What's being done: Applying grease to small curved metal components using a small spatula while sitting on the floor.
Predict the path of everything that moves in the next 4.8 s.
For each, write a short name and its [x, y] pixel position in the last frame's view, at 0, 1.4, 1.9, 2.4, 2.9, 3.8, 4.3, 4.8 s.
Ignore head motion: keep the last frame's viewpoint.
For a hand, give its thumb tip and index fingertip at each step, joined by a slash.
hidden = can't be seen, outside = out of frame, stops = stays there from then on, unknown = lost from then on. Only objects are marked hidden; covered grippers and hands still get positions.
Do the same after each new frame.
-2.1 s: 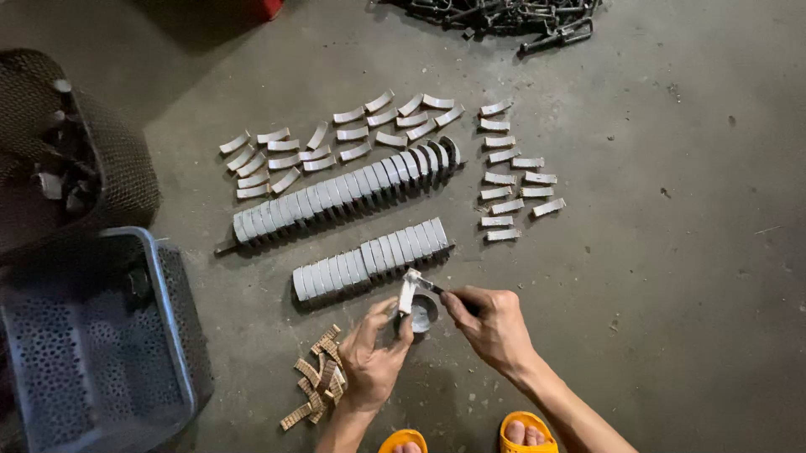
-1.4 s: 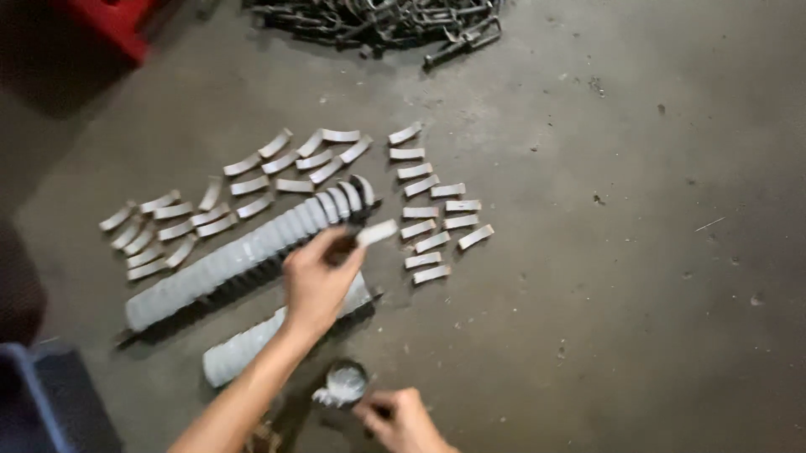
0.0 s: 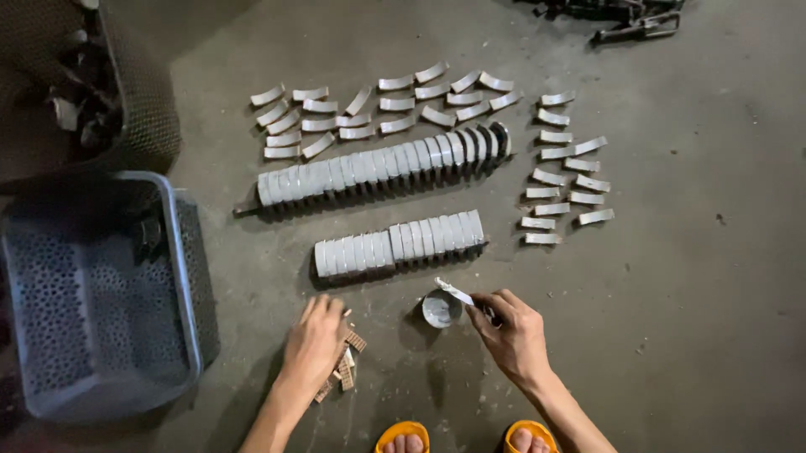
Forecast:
small metal spatula: [463, 298] [473, 266] [512, 242] [467, 243] [462, 281] [485, 256] [448, 321] [449, 315]
curved metal piece: hidden [445, 257] [439, 264] [457, 293] [447, 260] [451, 260] [573, 182] [615, 114]
left hand: [338, 323]/[338, 307] [443, 289]/[432, 286] [420, 282]/[414, 260] [439, 294]/[439, 262] [438, 287]/[429, 272] [439, 290]/[429, 276] [535, 203]/[535, 186] [590, 125]/[584, 110]
right hand: [472, 312]/[472, 296] [478, 279]/[473, 278] [517, 259]/[508, 258] [471, 273]/[465, 256] [467, 284]/[464, 306] [492, 269]/[484, 271] [454, 334]/[448, 331] [454, 347]/[466, 360]

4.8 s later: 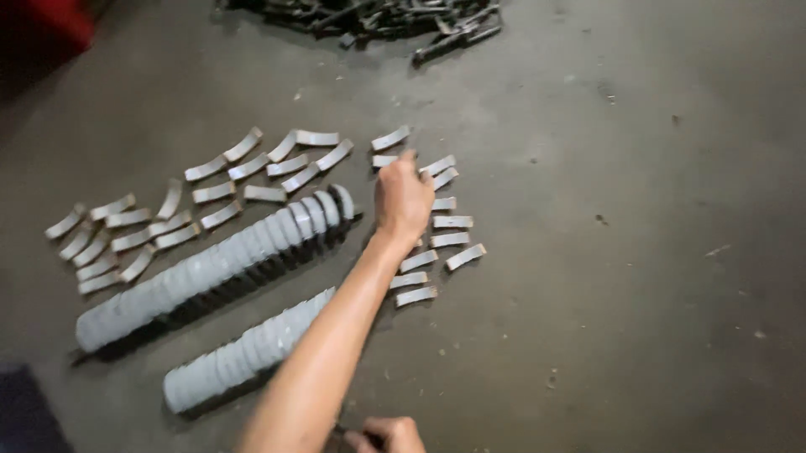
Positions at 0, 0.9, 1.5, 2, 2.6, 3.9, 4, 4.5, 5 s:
small metal spatula: [331, 420] [317, 423] [288, 438] [282, 442] [285, 450] [289, 441] [293, 436] [292, 439] [329, 387]
curved metal piece: [436, 166] [397, 206] stops
left hand: [422, 176]/[414, 158] outside/[220, 449] outside outside outside outside outside outside outside
right hand: [356, 439]/[371, 449] [332, 439]/[332, 425] [304, 452]/outside outside outside [302, 451]/outside [302, 448]/outside outside/[299, 444] [339, 404]/[336, 407]

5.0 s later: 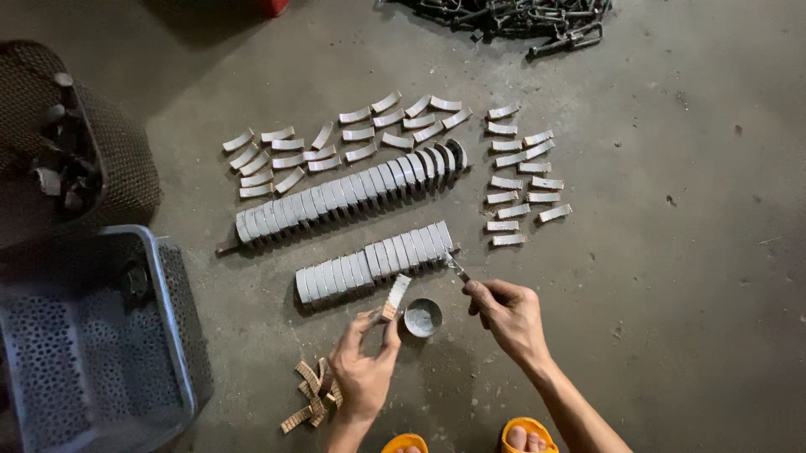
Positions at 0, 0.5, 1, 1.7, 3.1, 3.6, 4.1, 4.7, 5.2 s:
small metal spatula: [462, 274] [454, 306] [471, 308] [464, 313] [446, 320] [446, 312] [428, 302] [430, 310] [473, 269]
small round grease cup: [422, 317] [422, 317] [422, 317] [450, 311] [421, 312] stops
curved metal piece: [395, 297] [356, 324] [356, 324] [356, 324] [356, 324] [357, 323] [388, 293] [397, 295] [406, 289]
left hand: [395, 327]/[385, 319] [422, 343]/[376, 299] [451, 335]/[399, 292] [438, 330]/[439, 285] [362, 351]/[345, 325] [357, 344]/[349, 334] [404, 326]/[385, 310] [407, 323]/[395, 321] [399, 326]/[386, 309]
right hand: [472, 287]/[464, 294] [468, 314]/[466, 310] [487, 319]/[484, 313] [481, 315]/[481, 324] [461, 333]/[464, 328] [456, 323]/[455, 308] [445, 314]/[436, 321] [439, 320]/[436, 313] [483, 285]/[481, 285]

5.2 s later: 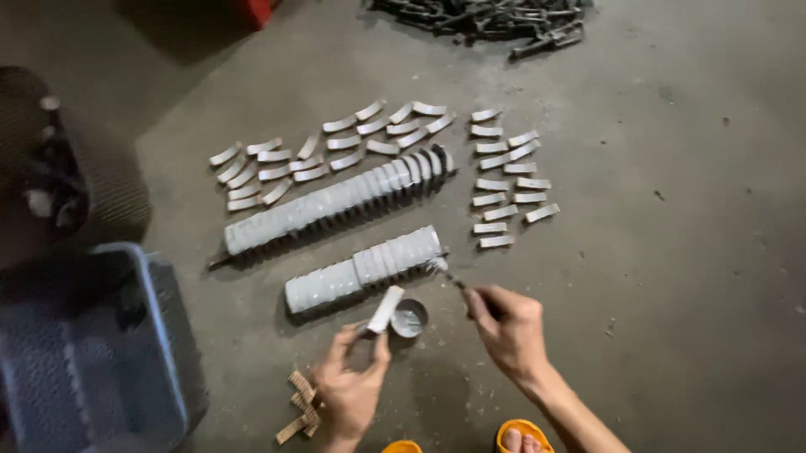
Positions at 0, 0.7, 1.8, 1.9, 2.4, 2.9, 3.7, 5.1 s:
small metal spatula: [457, 283] hidden [419, 348] [421, 345] [414, 345] [421, 349] [412, 316] [423, 326]
curved metal piece: [385, 310] [566, 235] [560, 241] stops
curved metal piece: hidden hidden [302, 411] [305, 405] [391, 337] [387, 329] [402, 365] [397, 330]
left hand: [385, 344]/[371, 327] [553, 242]/[558, 225] [290, 411]/[284, 401] [295, 413]/[286, 388] [394, 368]/[375, 364] [389, 360]/[370, 361] [388, 357]/[400, 337] [399, 358]/[382, 358]
right hand: [468, 300]/[466, 299] [440, 392]/[434, 375] [433, 362]/[434, 355] [434, 359]/[435, 355] [430, 354]/[426, 373] [434, 364]/[430, 363] [430, 343]/[420, 332] [438, 340]/[433, 334]

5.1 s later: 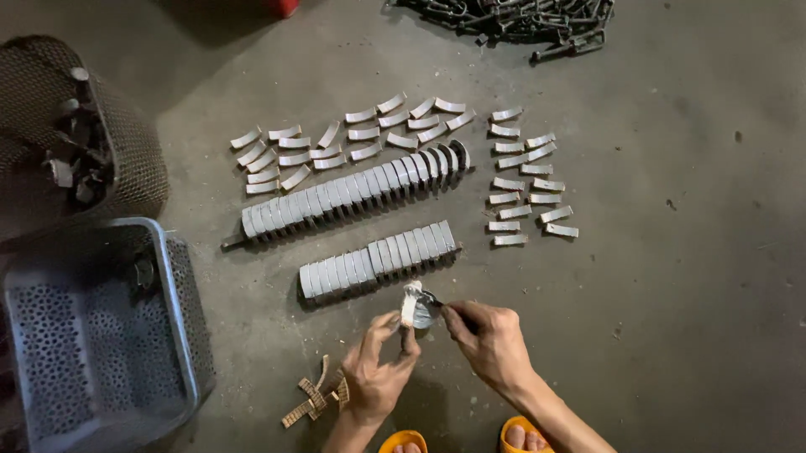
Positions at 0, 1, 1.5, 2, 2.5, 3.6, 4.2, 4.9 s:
small metal spatula: [436, 302] [452, 312] [458, 317] [444, 329] [447, 312] [450, 303] [421, 296] [441, 313]
curved metal piece: [411, 305] [580, 245] [573, 254] stops
curved metal piece: hidden hidden hidden hidden [334, 340] [420, 306] [426, 343] [416, 299]
left hand: [410, 333]/[395, 331] [560, 254]/[564, 242] [298, 342]/[292, 344] [328, 379]/[322, 371] [328, 370]/[317, 354] [424, 341]/[409, 333] [417, 323]/[427, 311] [414, 332]/[402, 320]

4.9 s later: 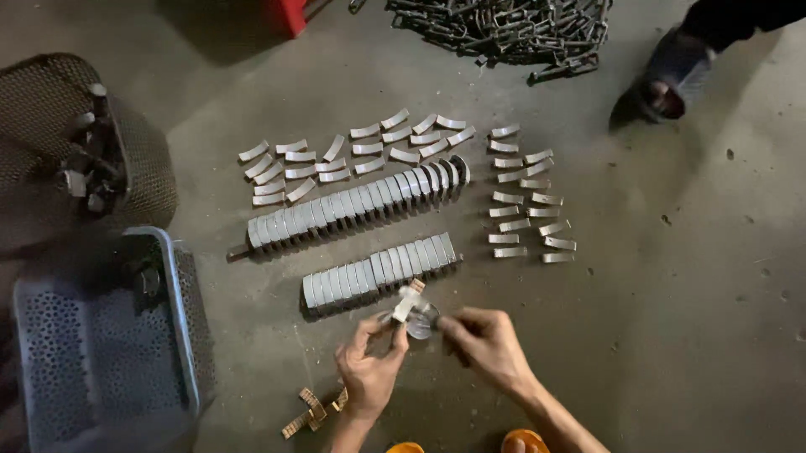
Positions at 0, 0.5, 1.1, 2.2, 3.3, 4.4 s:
small metal spatula: [431, 313] [434, 324] [471, 294] [438, 357] [438, 326] [445, 306]
curved metal piece: [408, 301] [414, 298] [400, 314] [564, 181] stops
curved metal piece: hidden hidden hidden hidden [361, 340] [405, 321]
left hand: [405, 332]/[393, 319] [414, 336]/[403, 327] [398, 347]/[390, 334] [492, 236]/[468, 239] [355, 372]/[343, 356] [405, 353]/[393, 344]
right hand: [444, 325]/[440, 337] [450, 339]/[444, 332] [480, 312]/[476, 314] [452, 371]/[456, 372] [449, 342]/[442, 349] [460, 325]/[456, 321]

